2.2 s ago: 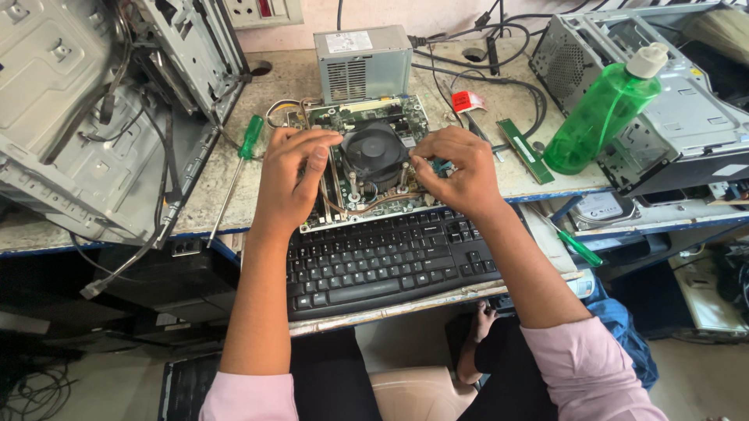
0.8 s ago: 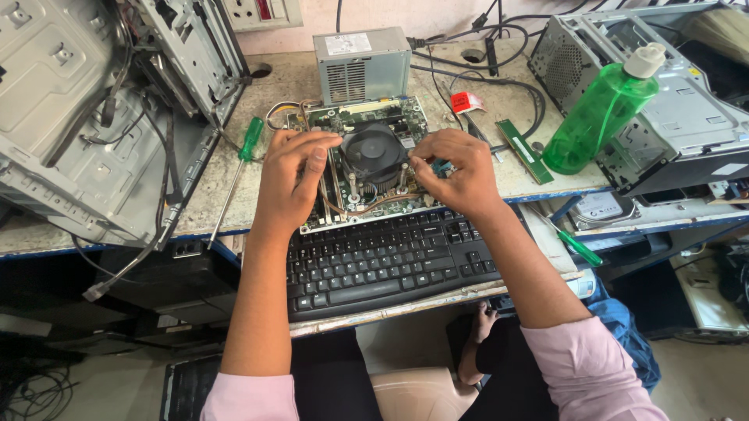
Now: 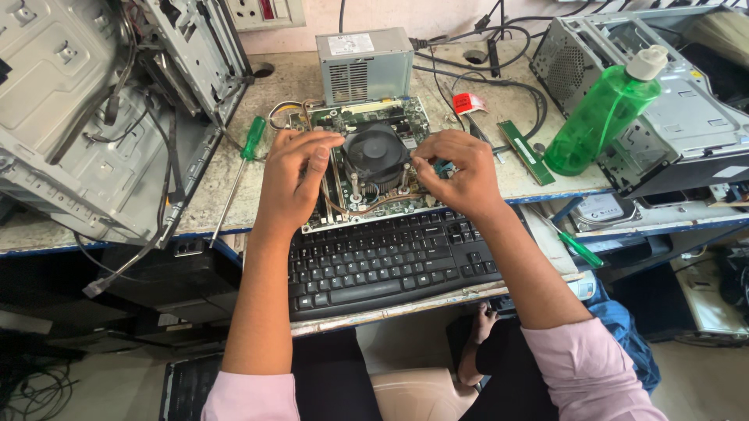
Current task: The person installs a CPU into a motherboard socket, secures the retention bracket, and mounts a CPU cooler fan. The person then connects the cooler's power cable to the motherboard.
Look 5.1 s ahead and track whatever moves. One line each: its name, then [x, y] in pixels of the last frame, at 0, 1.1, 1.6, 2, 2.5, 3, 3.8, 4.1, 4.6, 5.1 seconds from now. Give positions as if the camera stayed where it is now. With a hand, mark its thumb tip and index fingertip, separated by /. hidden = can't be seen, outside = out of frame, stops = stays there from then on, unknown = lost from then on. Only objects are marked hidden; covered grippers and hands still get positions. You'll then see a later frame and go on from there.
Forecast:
right hand: [419, 162]/[421, 157] [418, 162]/[418, 156] [418, 162]/[420, 156] [419, 161]/[420, 157] [420, 162]/[419, 157] [419, 162]/[421, 157] [419, 162]/[419, 157] [418, 162]/[420, 158] [419, 163]/[420, 156] [493, 147]/[495, 147]

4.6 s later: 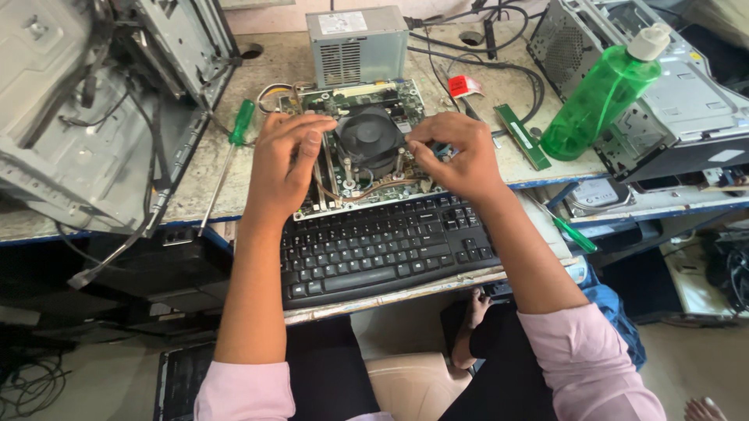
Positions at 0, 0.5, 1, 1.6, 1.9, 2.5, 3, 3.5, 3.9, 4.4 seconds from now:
left hand: [323, 129]/[335, 123] [322, 128]/[327, 116] [291, 117]/[276, 99] [298, 122]/[276, 100] stops
right hand: [414, 148]/[416, 140] [490, 130]/[492, 130] [492, 126]/[492, 119] [483, 131]/[485, 127] stops

